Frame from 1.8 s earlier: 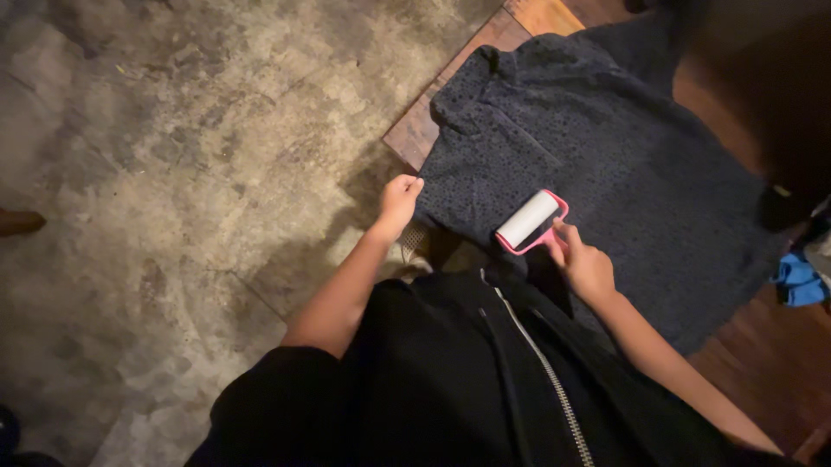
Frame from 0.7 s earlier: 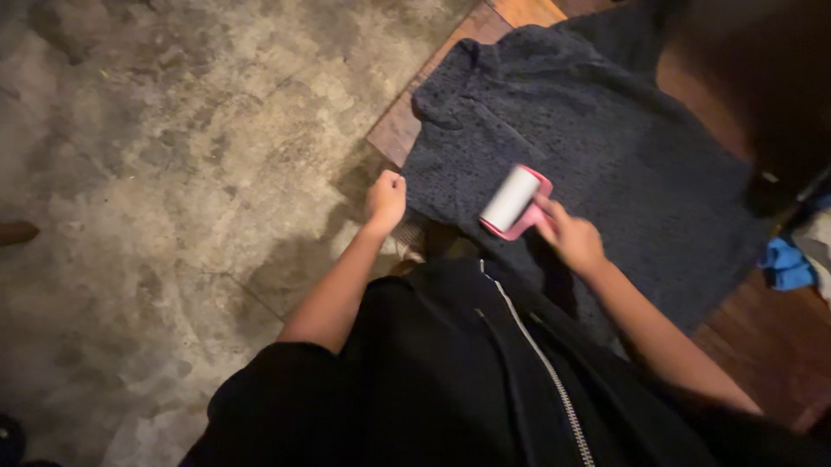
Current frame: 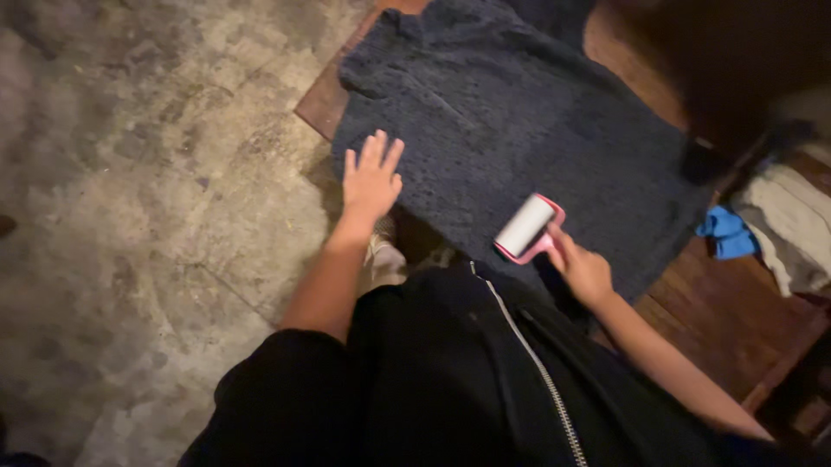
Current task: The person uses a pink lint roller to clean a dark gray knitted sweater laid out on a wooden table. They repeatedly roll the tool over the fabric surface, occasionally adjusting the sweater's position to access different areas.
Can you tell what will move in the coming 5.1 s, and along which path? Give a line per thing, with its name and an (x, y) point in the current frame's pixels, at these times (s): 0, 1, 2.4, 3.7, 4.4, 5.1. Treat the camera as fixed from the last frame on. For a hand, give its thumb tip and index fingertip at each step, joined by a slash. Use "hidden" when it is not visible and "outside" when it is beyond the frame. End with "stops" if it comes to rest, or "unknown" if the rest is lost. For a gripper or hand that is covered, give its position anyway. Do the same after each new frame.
pink lint roller: (531, 231) (602, 81) (617, 216) (433, 142) (403, 129) (382, 102)
dark gray knitted sweater: (522, 143) (500, 148) (507, 130) (508, 121) (507, 124) (522, 88)
left hand: (398, 180)/(396, 141) (380, 25)/outside (383, 133)/(347, 110) (331, 128)/(325, 131) (347, 166)/(334, 163) (352, 183)/(350, 183)
right hand: (547, 252)/(552, 226) (605, 108)/(614, 104) (612, 240)/(629, 235) (452, 164)/(448, 145) (425, 147)/(422, 129) (399, 105)/(404, 97)

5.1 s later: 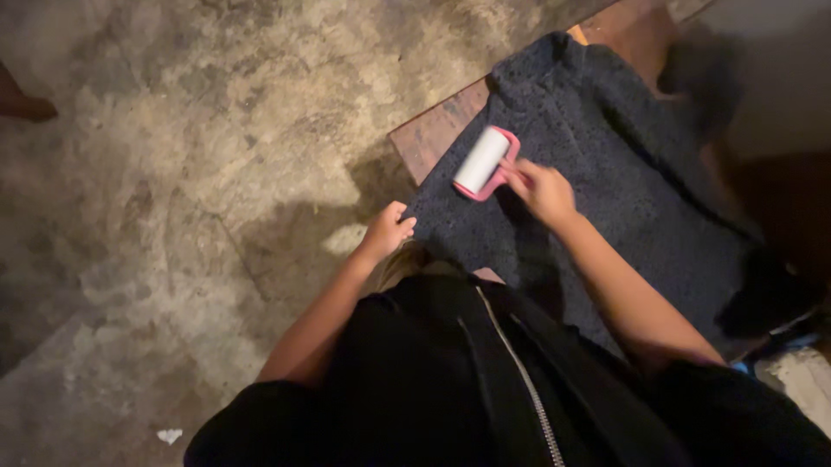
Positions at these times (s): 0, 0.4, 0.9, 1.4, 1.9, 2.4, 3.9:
pink lint roller: (488, 165) (567, 240) (528, 214) (600, 297) (657, 406) (643, 379) (562, 153)
dark gray knitted sweater: (604, 201) (602, 206) (600, 214) (587, 224) (587, 224) (595, 223) (585, 208)
left hand: (413, 217)/(410, 215) (403, 208)/(401, 204) (407, 202)/(400, 204) (491, 262)/(501, 237) (534, 312)/(555, 299) (552, 319)/(558, 311) (475, 93)/(462, 80)
right hand: (505, 176)/(510, 170) (585, 259)/(584, 246) (540, 233)/(543, 220) (610, 321)/(612, 307) (665, 435)/(674, 421) (632, 403)/(682, 396) (568, 172)/(582, 178)

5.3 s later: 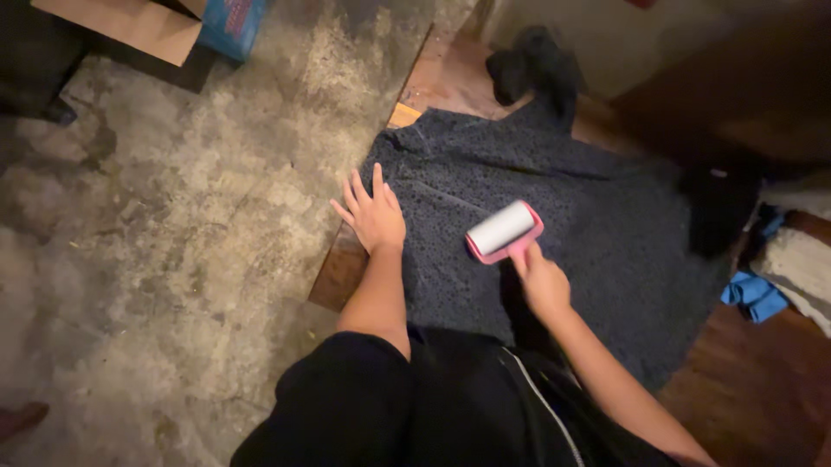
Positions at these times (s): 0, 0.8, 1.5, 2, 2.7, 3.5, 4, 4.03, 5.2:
pink lint roller: (505, 233) (451, 180) (526, 207) (697, 266) (734, 280) (741, 287) (622, 214) (639, 222) (573, 233)
left hand: (386, 188)/(375, 164) (386, 185)/(374, 160) (436, 212)/(409, 190) (463, 241)/(443, 213) (464, 238)/(448, 211) (463, 238)/(447, 211) (460, 238)/(445, 210) (459, 238)/(444, 210) (436, 241)/(411, 211)
right hand: (514, 252)/(528, 253) (474, 197)/(487, 194) (551, 221)/(563, 217) (723, 286)/(730, 281) (756, 299)/(765, 294) (763, 308)/(773, 304) (652, 229)/(657, 226) (670, 238)/(673, 230) (592, 246)/(601, 240)

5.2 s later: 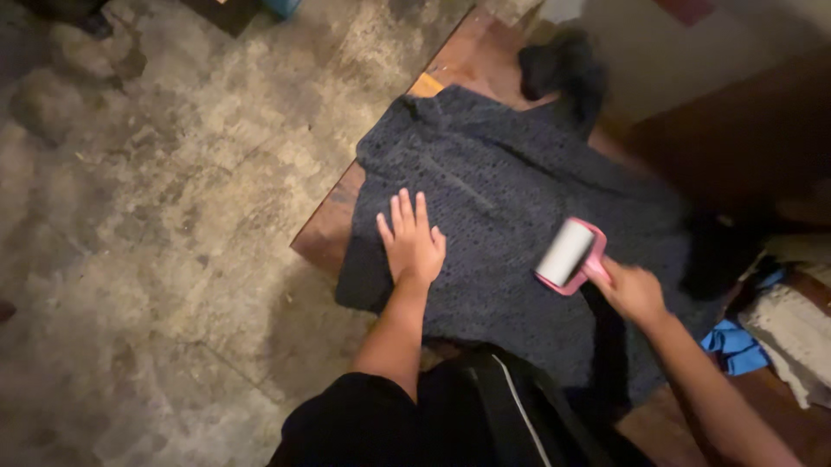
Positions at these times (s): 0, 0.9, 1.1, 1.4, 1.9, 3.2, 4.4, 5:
pink lint roller: (573, 257) (429, 237) (367, 219) (508, 304) (374, 267) (553, 378) (586, 374) (609, 378)
dark gray knitted sweater: (526, 249) (503, 245) (514, 237) (509, 249) (505, 257) (489, 243) (506, 247) (506, 247)
left hand: (436, 230)/(419, 194) (336, 281)/(325, 277) (332, 287)/(328, 285) (332, 284)/(323, 286) (326, 277)/(317, 278) (327, 269)/(312, 253) (468, 305)/(450, 253) (474, 303)/(453, 251)
right hand: (588, 274)/(598, 270) (438, 251)/(454, 248) (381, 236)/(410, 234) (520, 313)/(526, 312) (386, 278)/(412, 278) (561, 395)/(577, 403) (600, 390)/(617, 393) (624, 397)/(636, 403)

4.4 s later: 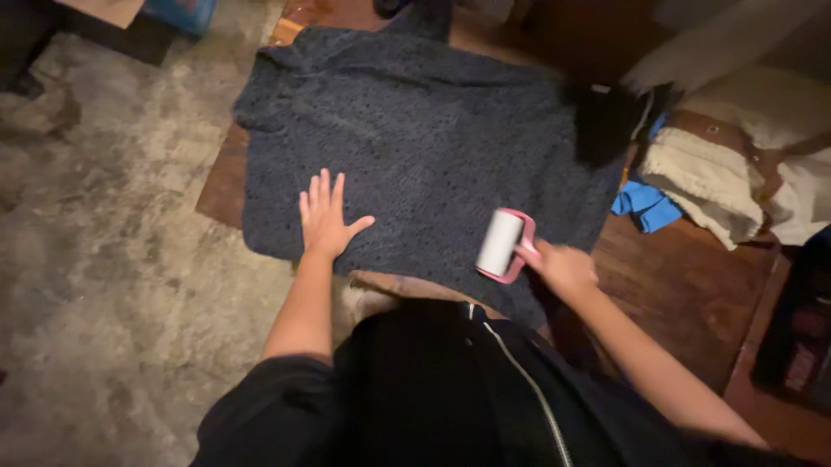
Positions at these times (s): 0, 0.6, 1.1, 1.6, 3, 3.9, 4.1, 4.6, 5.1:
pink lint roller: (506, 246) (531, 245) (574, 225) (576, 176) (536, 164) (354, 99) (285, 68) (424, 136) (440, 130)
dark gray knitted sweater: (422, 162) (422, 162) (422, 162) (422, 162) (422, 162) (422, 162) (422, 162) (414, 188) (411, 192)
left hand: (373, 218)/(338, 172) (377, 214)/(339, 169) (482, 197)/(471, 155) (482, 185)/(479, 147) (425, 165)/(411, 132) (249, 125)/(219, 83) (251, 118)/(221, 76) (239, 80)/(219, 56) (198, 66)/(196, 59)
right hand: (519, 255)/(541, 255) (546, 255)/(566, 260) (576, 252)/(591, 231) (566, 203)/(577, 191) (554, 190)/(565, 178) (371, 106)/(383, 100) (305, 80)/(319, 72) (441, 146)/(448, 136) (463, 139)/(467, 127)

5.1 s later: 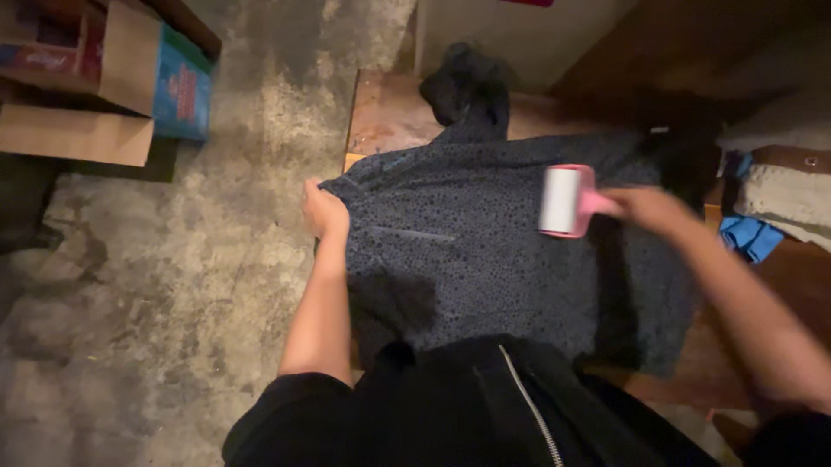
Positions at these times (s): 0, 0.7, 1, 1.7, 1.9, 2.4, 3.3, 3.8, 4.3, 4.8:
pink lint roller: (569, 201) (579, 211) (650, 220) (661, 251) (623, 257) (556, 324) (727, 338) (744, 303) (748, 329) (756, 256)
dark gray knitted sweater: (506, 249) (516, 246) (516, 246) (516, 246) (516, 246) (556, 243) (643, 299) (643, 283) (639, 287) (630, 270)
left hand: (321, 190)/(317, 183) (427, 236)/(418, 206) (422, 246)/(410, 222) (432, 303)/(400, 283) (446, 335)/(406, 325) (423, 378)/(420, 383) (629, 405)/(627, 385) (673, 381)/(687, 372) (670, 404)/(680, 390) (707, 388)/(713, 380)
right hand: (602, 209)/(598, 194) (615, 218)/(608, 205) (685, 229)/(674, 215) (691, 259)/(677, 247) (659, 262)/(646, 247) (589, 330)/(583, 313) (764, 357)/(767, 341) (764, 324)/(776, 322) (771, 360)/(777, 353) (759, 296)/(779, 288)

